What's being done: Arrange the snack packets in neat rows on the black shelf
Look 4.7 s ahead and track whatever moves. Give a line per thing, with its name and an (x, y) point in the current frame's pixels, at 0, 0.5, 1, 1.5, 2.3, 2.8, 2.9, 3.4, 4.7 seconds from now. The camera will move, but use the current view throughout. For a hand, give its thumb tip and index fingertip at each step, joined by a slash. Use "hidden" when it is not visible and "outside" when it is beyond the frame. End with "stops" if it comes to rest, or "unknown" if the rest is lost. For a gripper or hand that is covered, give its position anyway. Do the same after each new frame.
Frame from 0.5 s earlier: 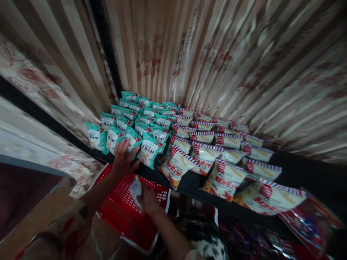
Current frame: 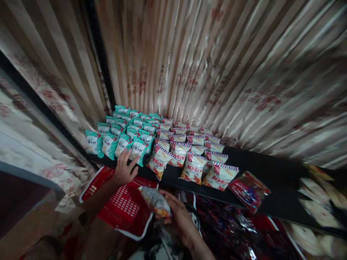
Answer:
cream snack bag with striped edge: (156, 201) (187, 185) (171, 195) (155, 197) (159, 218) (154, 213) (162, 203) (166, 195) (169, 187)
cream snack bag with striped edge: (160, 161) (160, 161) (160, 161) (160, 161) (160, 161) (160, 161) (160, 161) (160, 161) (155, 156)
left hand: (136, 167)/(140, 157) (154, 180)/(163, 171) (147, 177)/(150, 167) (146, 177)/(149, 173) (160, 190)/(166, 186) (155, 171)/(160, 174) (149, 166)/(153, 166) (138, 164)/(139, 155) (145, 167)/(151, 161)
right hand: (163, 195)/(158, 194) (195, 187)/(196, 188) (181, 196)/(178, 199) (166, 195)/(162, 192) (160, 217)/(161, 190) (158, 187)/(160, 175) (165, 177)/(162, 174) (163, 166)/(162, 164) (176, 170)/(164, 173)

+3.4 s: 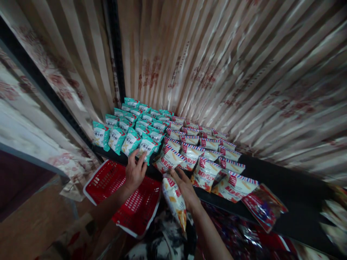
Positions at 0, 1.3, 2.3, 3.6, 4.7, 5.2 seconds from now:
cream snack bag with striped edge: (175, 201) (177, 192) (190, 176) (183, 167) (180, 167) (180, 167)
cream snack bag with striped edge: (169, 159) (164, 156) (161, 159) stops
left hand: (145, 163)/(147, 154) (152, 167)/(159, 161) (168, 184)/(174, 174) (173, 179)/(180, 174) stops
right hand: (173, 170)/(171, 166) (187, 175)/(172, 176) (189, 179)/(191, 176) (198, 195)/(202, 185) (201, 184)/(211, 175) (204, 185)/(213, 176)

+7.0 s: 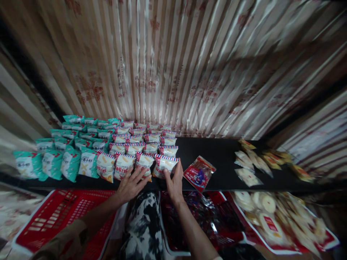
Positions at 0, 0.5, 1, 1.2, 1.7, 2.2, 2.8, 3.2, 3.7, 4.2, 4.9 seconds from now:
flat red foil packet: (200, 173) (200, 173) (200, 173) (200, 173) (200, 173) (197, 174) (201, 227) (202, 207) (209, 196) (199, 162) (184, 144)
left hand: (144, 183)/(150, 176) (149, 179)/(154, 169) (148, 180)/(153, 171) (147, 181)/(153, 173) (171, 207)/(177, 197) (175, 237)/(182, 225) (203, 230)/(206, 229) (214, 224)/(206, 211) (221, 200)/(214, 195) (199, 165)/(193, 154) (188, 148)/(185, 141)
right hand: (166, 170)/(178, 159) (163, 162)/(170, 155) unknown

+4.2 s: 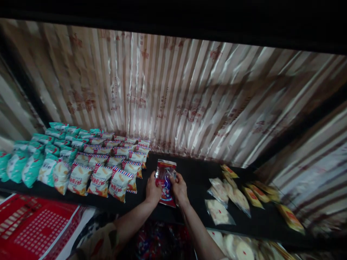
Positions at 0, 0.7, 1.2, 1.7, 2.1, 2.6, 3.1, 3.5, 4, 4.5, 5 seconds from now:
flat red foil packet: (166, 182) (161, 160) (158, 158) stops
flat red foil packet: hidden hidden hidden hidden hidden outside outside (160, 222) (164, 191) (161, 167) (159, 166)
left hand: (159, 185)/(157, 173) (157, 165)/(157, 157) (157, 168)/(158, 161) (148, 233)/(157, 227) (125, 257)/(128, 258) outside outside/(140, 242) (148, 224)/(150, 206) (154, 195)/(155, 183) (155, 174)/(159, 167) (153, 176)/(156, 169)
right hand: (170, 176)/(171, 174) (164, 154)/(164, 153) (163, 158)/(165, 154) (158, 210)/(156, 205) outside outside outside/(155, 254) (164, 214)/(165, 207) (167, 183)/(169, 180) (165, 163)/(165, 161) (164, 165)/(166, 160)

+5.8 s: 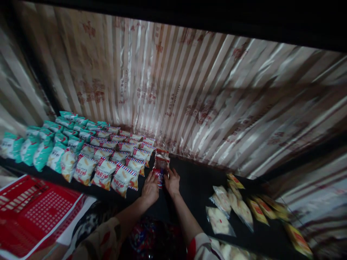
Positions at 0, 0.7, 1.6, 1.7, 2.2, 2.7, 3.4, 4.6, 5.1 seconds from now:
flat red foil packet: (161, 172) (160, 171) (160, 171) (160, 171) (160, 171) (160, 171) (161, 164) stops
flat red foil packet: hidden hidden hidden hidden (141, 216) (155, 220) (157, 204) hidden (157, 202)
left hand: (156, 187)/(159, 176) (124, 253)/(130, 236) (136, 225)/(138, 228) (135, 225)/(138, 226) (137, 238)/(135, 228) (150, 228)/(145, 226) (150, 203)/(151, 204) unknown
right hand: (166, 175)/(167, 168) (141, 244)/(136, 232) unknown

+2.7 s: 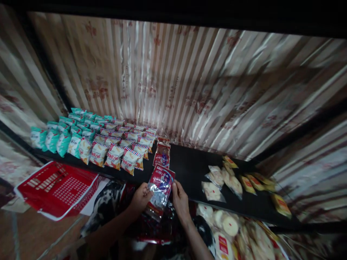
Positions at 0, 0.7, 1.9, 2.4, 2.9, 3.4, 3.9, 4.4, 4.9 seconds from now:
flat red foil packet: (159, 191) (161, 175) hidden (161, 173) (160, 176) (162, 173) (160, 169) stops
left hand: (155, 192)/(151, 192) (155, 179)/(155, 179) unknown
right hand: (174, 184)/(170, 182) (161, 148)/(162, 144) (158, 144)/(161, 139) (161, 143)/(163, 138) (171, 172)/(174, 167) (168, 175)/(167, 169) (165, 176)/(163, 171) (157, 201)/(153, 200) (151, 202)/(144, 197)

